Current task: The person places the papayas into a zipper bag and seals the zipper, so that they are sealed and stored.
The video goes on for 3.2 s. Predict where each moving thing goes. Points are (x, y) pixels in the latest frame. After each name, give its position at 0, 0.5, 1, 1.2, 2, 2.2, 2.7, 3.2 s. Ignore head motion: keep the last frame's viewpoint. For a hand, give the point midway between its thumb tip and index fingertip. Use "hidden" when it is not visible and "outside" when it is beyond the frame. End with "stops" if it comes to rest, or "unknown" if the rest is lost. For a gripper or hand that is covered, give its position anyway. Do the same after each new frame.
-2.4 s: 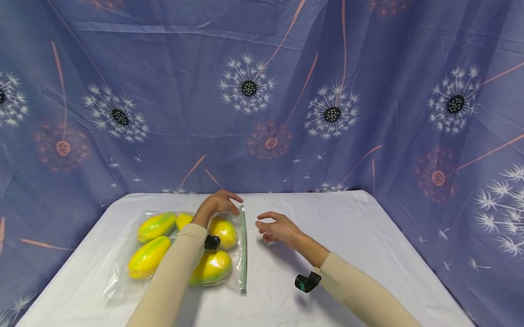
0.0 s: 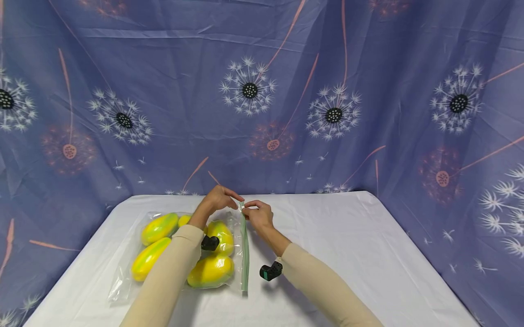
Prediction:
left hand: (239, 205) (239, 205) (238, 205) (238, 204) (234, 198) (233, 198) (232, 196) (228, 191)
right hand: (242, 209) (242, 211) (241, 214) (242, 216) (241, 232) (241, 238) (242, 248) (247, 263)

